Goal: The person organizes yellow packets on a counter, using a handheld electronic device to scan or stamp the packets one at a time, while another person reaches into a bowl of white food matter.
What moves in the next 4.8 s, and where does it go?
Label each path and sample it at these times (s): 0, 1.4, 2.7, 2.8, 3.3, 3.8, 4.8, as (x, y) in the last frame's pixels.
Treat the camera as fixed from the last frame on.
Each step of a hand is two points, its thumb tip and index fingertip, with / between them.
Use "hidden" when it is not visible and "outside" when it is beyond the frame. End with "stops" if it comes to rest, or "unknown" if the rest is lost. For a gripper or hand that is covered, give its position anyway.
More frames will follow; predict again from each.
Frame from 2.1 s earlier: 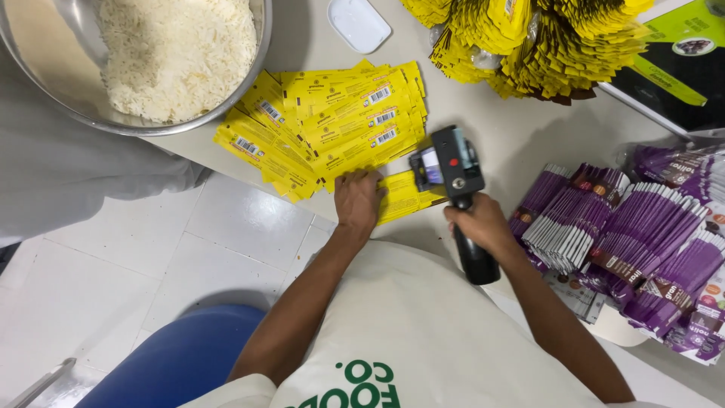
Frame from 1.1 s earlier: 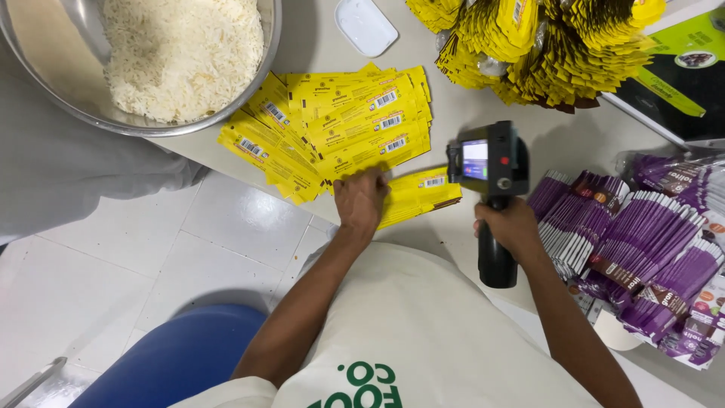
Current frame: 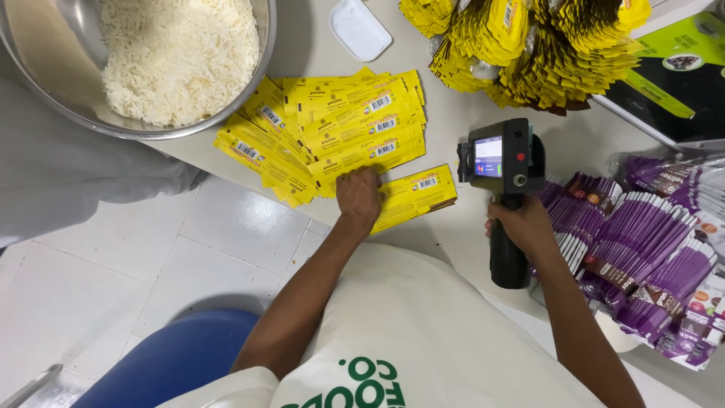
black handheld printer: (510, 177) (468, 186) (486, 189) (465, 190) (490, 182) (442, 187) (523, 191)
left hand: (378, 195)/(378, 188) (374, 183)/(374, 174) (361, 176)/(359, 168) (382, 198)/(379, 190) (382, 199)/(382, 193) (386, 197)/(381, 188) (370, 144)/(375, 116)
right hand: (480, 209)/(485, 220) (447, 218)/(455, 225) (455, 218)/(465, 228) (445, 224)/(452, 233) (463, 215)/(470, 225) (428, 222)/(436, 227) (484, 226)/(491, 224)

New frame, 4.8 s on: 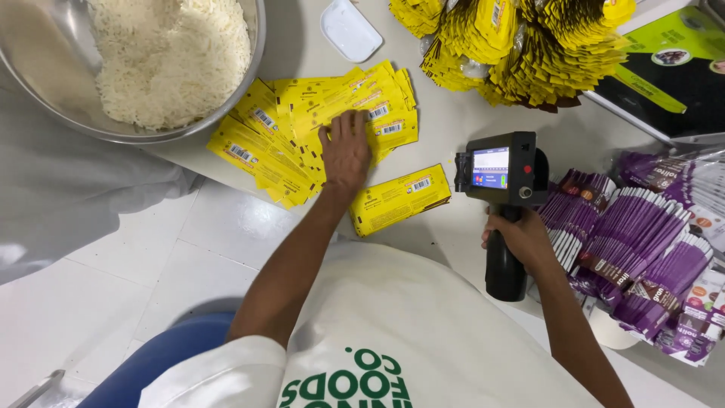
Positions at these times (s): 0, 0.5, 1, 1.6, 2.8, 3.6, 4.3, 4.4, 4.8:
black handheld printer: (512, 188) (514, 197) (442, 205) (471, 201) (474, 197) (453, 196) (446, 198) (462, 195) (503, 199)
left hand: (361, 144)/(366, 116) (412, 228)/(409, 179) (381, 207)/(378, 195) (374, 190)/(370, 169) (378, 207)/(376, 197) stops
right hand: (474, 224)/(482, 221) (477, 232)/(483, 241) (427, 236)/(434, 243) (445, 232)/(452, 239) (451, 229)/(457, 235) (433, 229)/(441, 233) (427, 232)/(434, 236) (444, 229)/(451, 234) (473, 228)/(482, 230)

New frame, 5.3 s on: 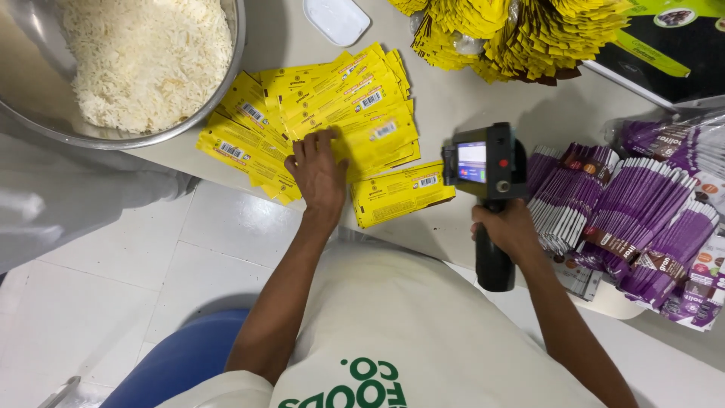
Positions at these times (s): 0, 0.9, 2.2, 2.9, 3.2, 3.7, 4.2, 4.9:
black handheld printer: (495, 181) (456, 185) (498, 175) (493, 175) (455, 180) (496, 175) (456, 183) (462, 181)
yellow packet: hidden hidden hidden (402, 179) (361, 150) hidden hidden hidden
yellow packet: hidden hidden hidden hidden (401, 195) (392, 164) (362, 150) hidden
left hand: (342, 162)/(335, 138) (383, 187)/(384, 170) (357, 163)/(355, 158) (376, 184)/(374, 179) (380, 191)/(378, 180) (359, 173)/(360, 166) (380, 194)/(377, 188) (370, 165)/(383, 136)
right hand: (464, 215)/(469, 227) (437, 218)/(446, 220) (468, 209)/(473, 216) (462, 206)/(475, 212) (437, 217)/(444, 221) (467, 206)/(473, 212) (443, 216)/(451, 220) (442, 216)/(449, 221)

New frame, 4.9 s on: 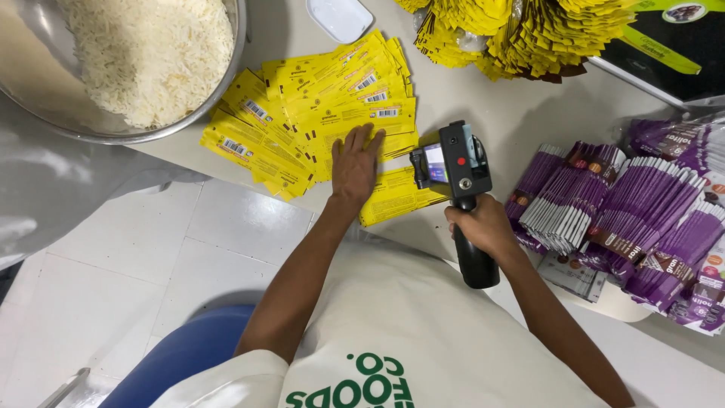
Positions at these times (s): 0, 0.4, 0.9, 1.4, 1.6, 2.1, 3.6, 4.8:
black handheld printer: (463, 179) (441, 182) (496, 177) (461, 178) (488, 180) (454, 179) (461, 174) (491, 184)
yellow packet: hidden (397, 198) (387, 143) (369, 140) hidden hidden hidden hidden
yellow packet: hidden hidden (406, 190) (406, 190) (393, 161) (364, 141) hidden hidden
left hand: (372, 162)/(385, 133) (386, 189)/(382, 180) (357, 160)/(354, 148) (382, 189)/(380, 187) (357, 170)/(355, 165) (379, 190)/(374, 183) (380, 187)/(377, 181) (349, 169)/(342, 158)
right hand: (443, 214)/(450, 220) (428, 216)/(436, 219) (461, 211)/(468, 218) (444, 211)/(454, 215) (455, 208)/(469, 211) (439, 214)/(449, 216) (446, 210)/(454, 214) (462, 214)/(468, 224)

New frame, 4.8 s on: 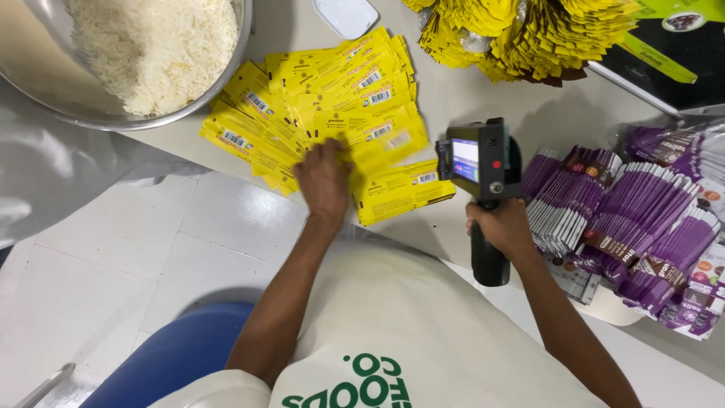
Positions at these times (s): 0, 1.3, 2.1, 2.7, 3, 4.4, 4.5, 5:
black handheld printer: (489, 182) (446, 177) (435, 182) (468, 180) (445, 180) (452, 181) (440, 183) (508, 183)
yellow packet: hidden hidden hidden hidden hidden hidden (398, 196) (394, 155)
left hand: (348, 165)/(341, 154) (377, 188)/(372, 180) (377, 190)/(372, 180) (376, 181)/(371, 169) (375, 190)/(370, 182) (384, 185)/(381, 175) (383, 188)/(379, 179) (367, 156)/(367, 154)
right hand: (460, 212)/(465, 223) (431, 211)/(439, 213) (425, 215)/(432, 217) (443, 213)/(450, 221) (430, 216)/(438, 218) (439, 215)/(445, 218) (429, 218)/(435, 221) (481, 216)/(484, 223)

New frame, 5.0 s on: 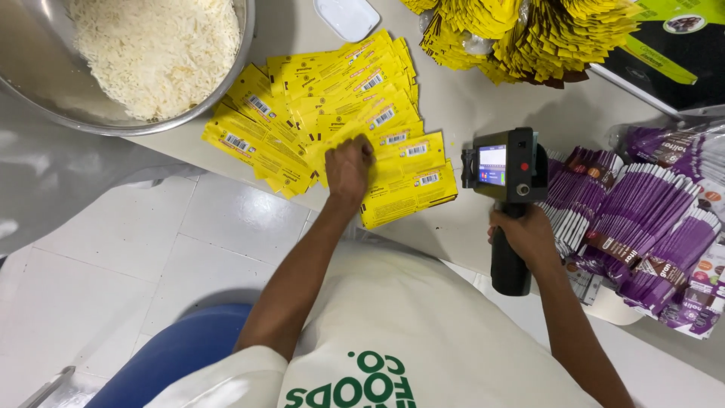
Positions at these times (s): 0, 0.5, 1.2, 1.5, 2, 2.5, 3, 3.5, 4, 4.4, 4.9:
black handheld printer: (512, 186) (500, 195) (444, 185) (491, 184) (472, 186) (501, 189) (438, 187) (497, 176) (463, 186) (464, 179) (446, 188)
yellow packet: (397, 158) (397, 115) (393, 124) (393, 124) hidden hidden hidden hidden hidden hidden hidden
yellow packet: (408, 192) (408, 192) (408, 192) (398, 172) (375, 148) (375, 148) (375, 148) (375, 148) hidden hidden hidden
yellow packet: hidden hidden hidden hidden hidden (404, 193) (404, 193) (405, 188) (370, 141) hidden hidden
left hand: (370, 158)/(369, 156) (364, 125)/(371, 109) (381, 189)/(377, 184) (365, 179)/(363, 177) (389, 197)/(375, 176) (404, 208)/(401, 200) (384, 189)/(379, 175) (377, 189)/(376, 178) (384, 185)/(381, 173) (382, 187)/(380, 182) (383, 190)/(380, 184)
right hand: (485, 219)/(487, 225) (468, 223)/(479, 230) (434, 214)/(443, 219) (461, 212)/(470, 216) (451, 217)/(457, 226) (470, 222)/(481, 223) (428, 220)/(437, 223) (469, 209)/(477, 212) (443, 219)/(450, 222) (448, 213)/(456, 213) (427, 220)/(438, 224)

